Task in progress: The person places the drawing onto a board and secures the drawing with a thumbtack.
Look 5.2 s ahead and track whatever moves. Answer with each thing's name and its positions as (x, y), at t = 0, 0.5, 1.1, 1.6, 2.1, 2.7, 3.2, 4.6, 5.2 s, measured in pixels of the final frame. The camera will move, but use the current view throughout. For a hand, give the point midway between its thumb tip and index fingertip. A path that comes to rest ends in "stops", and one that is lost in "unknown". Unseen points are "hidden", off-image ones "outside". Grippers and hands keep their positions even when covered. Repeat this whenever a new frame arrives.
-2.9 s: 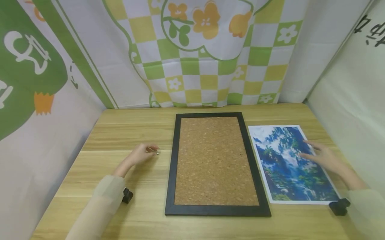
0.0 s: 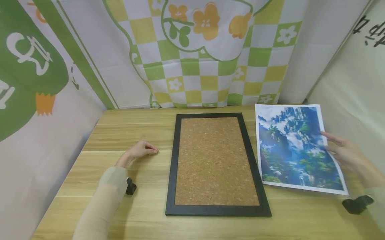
blue landscape drawing: (295, 146) (286, 136) (249, 139) (218, 149) (212, 155) (212, 158) stops
small metal thumbtack: (158, 152) (159, 151) (158, 151) (158, 151) (158, 151) (158, 151) (158, 151) (167, 136) (194, 122)
left hand: (161, 151) (161, 151) (161, 151) (161, 151) (161, 151) (161, 151) (161, 151) (171, 134) (196, 122)
right hand: (319, 136) (310, 128) (273, 131) (244, 141) (238, 145) (239, 147) (239, 148) (236, 163) unknown

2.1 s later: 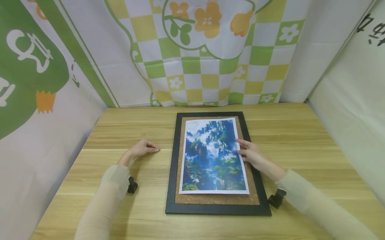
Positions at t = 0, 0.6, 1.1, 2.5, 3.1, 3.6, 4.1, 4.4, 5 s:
small metal thumbtack: (159, 150) (159, 150) (159, 150) (168, 134) (194, 121) (205, 123) (209, 125) stops
left hand: (161, 149) (162, 150) (162, 149) (171, 133) (197, 121) (209, 122) (212, 124) stops
right hand: (239, 145) (240, 146) (240, 147) (236, 163) unknown

